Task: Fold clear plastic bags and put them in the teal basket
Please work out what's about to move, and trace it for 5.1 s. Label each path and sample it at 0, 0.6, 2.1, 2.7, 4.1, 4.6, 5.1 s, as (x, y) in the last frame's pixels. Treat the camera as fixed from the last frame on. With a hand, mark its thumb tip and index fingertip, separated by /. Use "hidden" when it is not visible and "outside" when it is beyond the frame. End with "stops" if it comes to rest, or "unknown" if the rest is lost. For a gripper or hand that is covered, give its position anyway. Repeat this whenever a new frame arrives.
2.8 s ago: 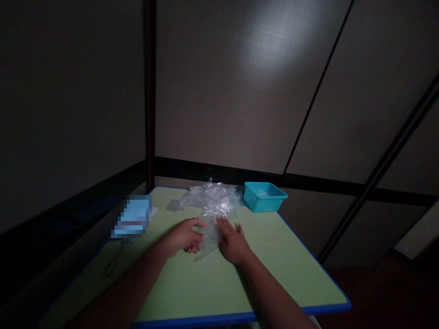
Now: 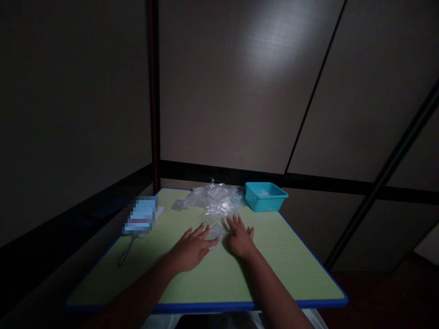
clear plastic bag: (216, 232) (215, 232) (212, 237) (201, 238) (203, 238) (204, 237) (209, 239)
left hand: (209, 248)/(219, 239) (210, 248)/(219, 240) (214, 263)/(218, 239) (238, 236)/(230, 222) (245, 238)/(231, 221) (230, 240)/(218, 224) unknown
right hand: (232, 238)/(227, 217) (223, 235)/(219, 225) (217, 236)/(214, 222) (216, 248)/(212, 228) unknown

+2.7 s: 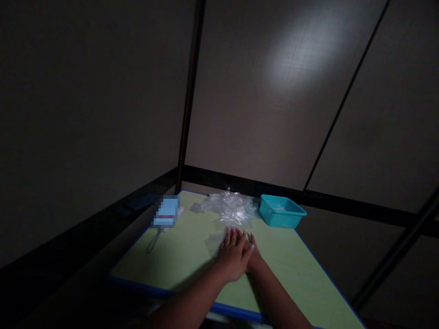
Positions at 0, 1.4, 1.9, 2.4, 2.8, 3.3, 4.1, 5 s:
clear plastic bag: (216, 242) (218, 242) (219, 241) (223, 244) (221, 244) (220, 242) (231, 241) (228, 240)
left hand: (252, 246)/(245, 231) (259, 249)/(245, 230) (244, 249)/(233, 232) unknown

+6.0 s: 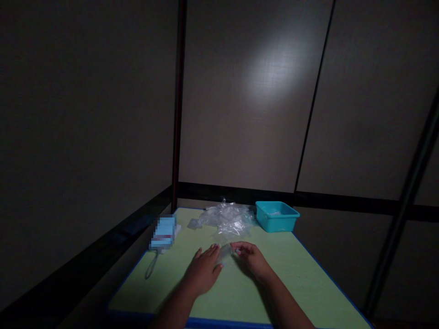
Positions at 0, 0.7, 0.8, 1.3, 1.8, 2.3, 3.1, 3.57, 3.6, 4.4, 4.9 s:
clear plastic bag: (225, 252) (227, 248) (228, 250) (227, 254) (232, 263) (234, 264) (230, 263) (230, 261) (230, 261) (228, 258) (228, 258)
left hand: (221, 266)/(222, 247) (219, 258)/(224, 255) (219, 256)/(221, 260) (213, 249)/(213, 244) (225, 276)/(230, 254) (224, 267)/(230, 257) (220, 256)/(226, 256) (218, 258)/(224, 249) (218, 258)/(225, 249) (223, 260)/(229, 257) (222, 261)/(227, 253)
right hand: (235, 251)/(232, 247) (237, 248)/(238, 249) (239, 247)/(239, 248) (243, 242)/(244, 246) (244, 249)/(244, 249) (246, 267)/(242, 271) (240, 277)/(235, 270) (237, 284)/(232, 263) (236, 285)/(231, 263) (235, 296)/(229, 263) (234, 291)/(230, 261)

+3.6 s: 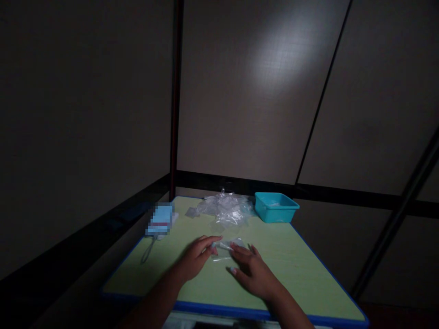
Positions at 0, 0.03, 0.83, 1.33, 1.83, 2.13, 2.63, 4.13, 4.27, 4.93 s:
left hand: (215, 246)/(221, 238) (215, 247)/(222, 237) (219, 249)/(226, 246) (218, 249)/(224, 241) (226, 272)/(233, 250) (226, 269)/(232, 247) (227, 274)/(232, 251) (234, 258)/(230, 236) (235, 259)/(231, 238) (226, 259)/(219, 239)
right hand: (233, 272)/(228, 252) (232, 273)/(228, 251) (231, 283)/(226, 251) (230, 279)/(227, 249) (229, 281)/(225, 251) (230, 275)/(228, 246) (231, 271)/(229, 245) (230, 251)/(227, 235) (229, 252)/(227, 235) (227, 256)/(227, 234)

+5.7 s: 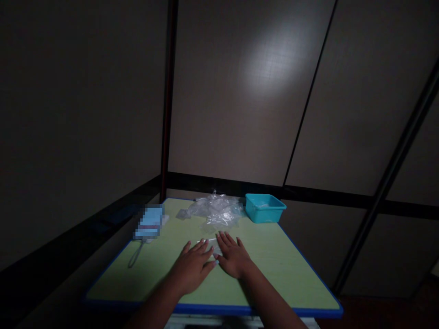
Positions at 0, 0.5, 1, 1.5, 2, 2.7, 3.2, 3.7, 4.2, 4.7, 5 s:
right hand: (216, 255)/(217, 235) (216, 255)/(218, 234) (216, 256)/(217, 236) (222, 246)/(223, 230) (230, 241)/(238, 243) (228, 242)/(238, 245) (229, 239)/(235, 244) (227, 238)/(232, 240) stops

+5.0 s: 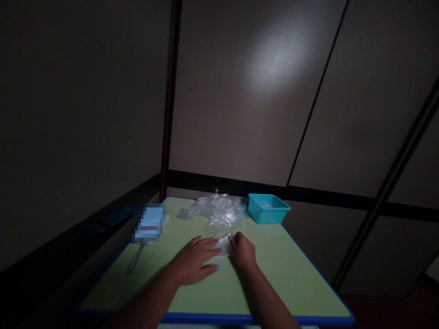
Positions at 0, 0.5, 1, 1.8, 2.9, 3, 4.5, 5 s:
clear plastic bag: (222, 246) (222, 247) (223, 244) (223, 244) (218, 242) (218, 242) (210, 248) (210, 246)
left hand: (216, 271)/(224, 251) (216, 271)/(223, 254) (216, 268)/(224, 251) (216, 267)/(225, 253) (214, 269)/(221, 254) (214, 268)/(221, 257) (204, 266)/(210, 250) (204, 266)/(208, 251)
right hand: (232, 237)/(234, 242) (229, 234)/(232, 245) (227, 246)/(233, 243) (226, 244)/(223, 237) (223, 251)/(218, 231) (224, 252)/(218, 232) (223, 257)/(209, 238) (220, 253)/(214, 232)

